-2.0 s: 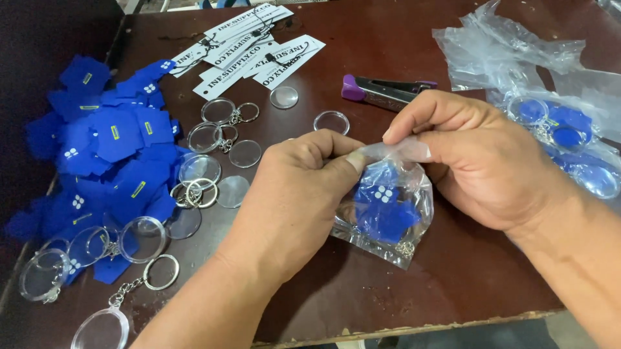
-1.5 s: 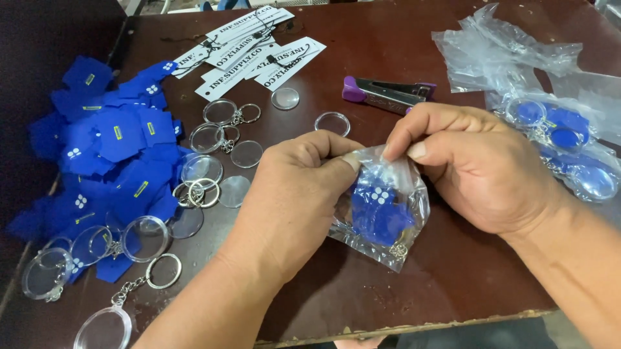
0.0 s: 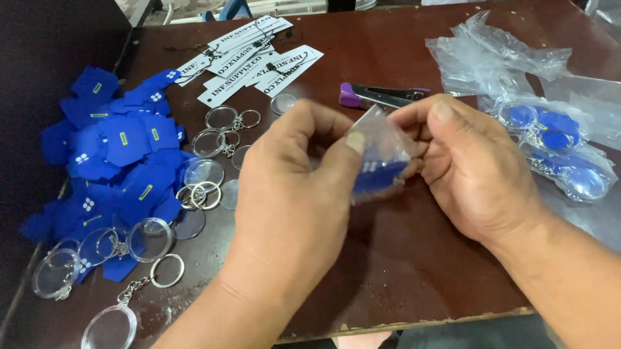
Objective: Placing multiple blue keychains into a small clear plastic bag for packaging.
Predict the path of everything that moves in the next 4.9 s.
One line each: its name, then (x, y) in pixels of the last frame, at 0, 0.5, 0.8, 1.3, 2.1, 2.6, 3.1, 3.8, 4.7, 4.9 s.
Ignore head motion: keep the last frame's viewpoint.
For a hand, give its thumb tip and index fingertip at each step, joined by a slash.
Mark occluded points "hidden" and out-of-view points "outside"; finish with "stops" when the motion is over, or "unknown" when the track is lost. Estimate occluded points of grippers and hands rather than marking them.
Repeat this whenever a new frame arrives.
clear plastic bag with blue keychains: (378, 157) (345, 134) (351, 151) (346, 170) (377, 202) (385, 208) (382, 206) (384, 207) (392, 210) (396, 208)
left hand: (351, 141)/(354, 149) (323, 113)/(330, 123) (335, 121)/(333, 139) (329, 138)/(331, 140) (355, 163)/(356, 178) (365, 169)/(362, 183) (359, 169)/(369, 175) (359, 170)/(367, 171) (370, 171)/(384, 162) (363, 178)/(385, 155)
right hand: (433, 108)/(390, 124) (464, 107)/(407, 111) (460, 106)/(404, 110) (457, 108)/(397, 121) (384, 156)/(390, 184) (382, 166)/(379, 173) (381, 168)/(377, 171) (381, 168)/(370, 167) (398, 165)/(395, 157) (411, 163)/(403, 154)

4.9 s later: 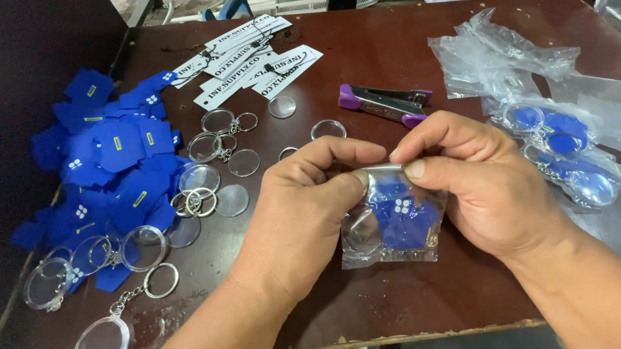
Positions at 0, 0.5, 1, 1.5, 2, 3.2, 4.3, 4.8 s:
clear plastic bag with blue keychains: (394, 215) (390, 215) (390, 206) (364, 196) (366, 203) (366, 203) (363, 201) (359, 201)
purple stapler: (384, 104) (384, 104) (384, 104) (384, 104) (378, 107) (419, 88) (389, 127) (386, 127)
left hand: (360, 184)/(382, 161) (378, 165)/(374, 177) (378, 165)/(372, 184) (336, 165)/(344, 176) (336, 174)/(342, 184) (336, 173)/(340, 185) (337, 173)/(342, 182) (339, 172)/(346, 171)
right hand: (410, 169)/(401, 159) (399, 174)/(394, 166) (397, 172)/(390, 168) (410, 153)/(399, 119) (380, 124)/(376, 90) (395, 102)/(400, 85) (392, 134)/(375, 108) (386, 141)/(375, 107)

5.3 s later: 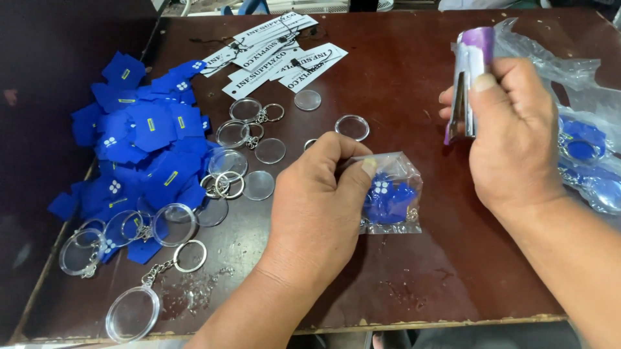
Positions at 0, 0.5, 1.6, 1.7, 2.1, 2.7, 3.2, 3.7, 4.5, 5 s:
clear plastic bag with blue keychains: (388, 194) (390, 192) (395, 200) (394, 199) (385, 208) (382, 207) (383, 198) (384, 199) (392, 209) (400, 198)
purple stapler: (470, 82) (430, 112) (404, 118) stops
left hand: (365, 166)/(370, 169) (366, 161)/(371, 160) (377, 174)/(381, 182) (375, 173)/(377, 181) (363, 158)/(369, 178) (358, 147)/(354, 183) (363, 161)/(375, 169) (353, 153)/(367, 157) (361, 156)/(361, 178) (393, 166)/(373, 185)
right hand: (479, 76)/(466, 76) (412, 123)/(420, 84) (404, 146)/(403, 165) (401, 146)/(399, 162) (419, 138)/(386, 158) (393, 167)/(386, 177) (403, 158)/(390, 174) (400, 174)/(385, 138) (396, 157)/(380, 153) (394, 139)/(396, 147)

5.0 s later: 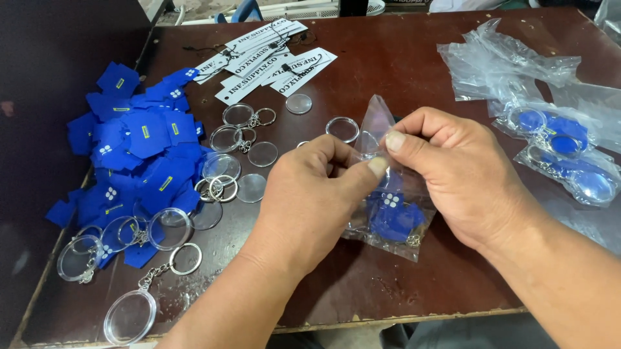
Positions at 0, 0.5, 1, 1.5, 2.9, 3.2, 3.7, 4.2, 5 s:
clear plastic bag with blue keychains: (390, 196) (385, 208) (383, 200) (373, 186) (366, 188) (371, 188) (374, 191) (368, 192) (356, 204)
left hand: (381, 164)/(363, 183) (369, 175)/(359, 185) (372, 177)/(371, 180) (364, 143)/(354, 166) (327, 125)/(335, 138) (325, 134)/(338, 141) (320, 131)/(331, 133) (316, 136)/(324, 133) (297, 140)/(313, 129)
right hand: (383, 139)/(385, 147) (379, 141)/(369, 134) (380, 125)/(371, 143) (397, 130)/(384, 108) (377, 159)/(378, 165) (386, 160)/(377, 163) (393, 149)/(371, 136) (376, 173)/(361, 145) (374, 190)/(343, 181)

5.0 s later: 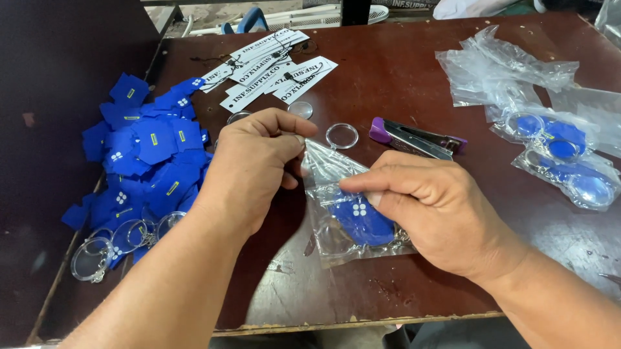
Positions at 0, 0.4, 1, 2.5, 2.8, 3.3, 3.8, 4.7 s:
clear plastic bag with blue keychains: (354, 208) (360, 185) (362, 166) (363, 195) (362, 196) (361, 198) (362, 201) (366, 210)
left hand: (297, 146)/(313, 136) (297, 124)/(300, 107) (322, 115)/(325, 141) (357, 157)/(333, 189) (354, 156)/(328, 189) (342, 167)/(335, 190) (339, 175)/(339, 195) (375, 173)/(351, 175)
right hand: (371, 195)/(341, 186) (377, 180)/(356, 163) (389, 165)/(371, 140) (374, 122)/(374, 133) (376, 121)/(373, 134) (379, 123)/(372, 135) (378, 116)/(383, 139) (367, 127)/(372, 144)

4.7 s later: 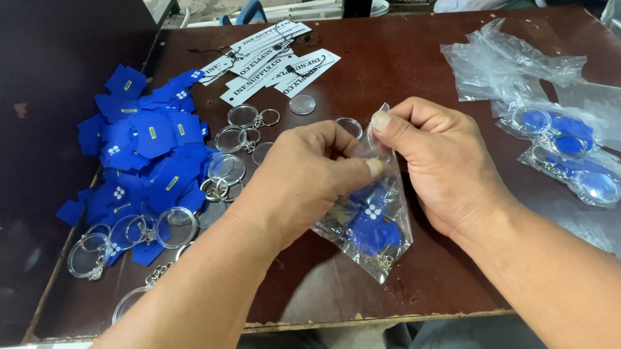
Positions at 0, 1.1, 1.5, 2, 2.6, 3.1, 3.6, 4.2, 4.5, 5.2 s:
clear plastic bag with blue keychains: (371, 206) (341, 154) (349, 170) (354, 182) (364, 187) (365, 185) (367, 188) (365, 189) (364, 188) (378, 198)
left hand: (380, 167)/(355, 169) (319, 122)/(314, 131) (335, 130)/(327, 144) (344, 136)/(338, 146) (344, 149)/(357, 135) (336, 150)/(352, 133) (339, 153)/(356, 142) (333, 154)/(353, 145) (331, 142)/(341, 115) (352, 159)/(350, 164)
right hand: (372, 120)/(377, 137) (379, 141)/(350, 145) (375, 118)/(353, 114) (356, 137)/(345, 126) (380, 144)/(366, 135) (359, 138)/(354, 119) (398, 84)/(357, 120) (359, 141)/(355, 122) (359, 139)/(360, 114) (363, 158)/(354, 128)

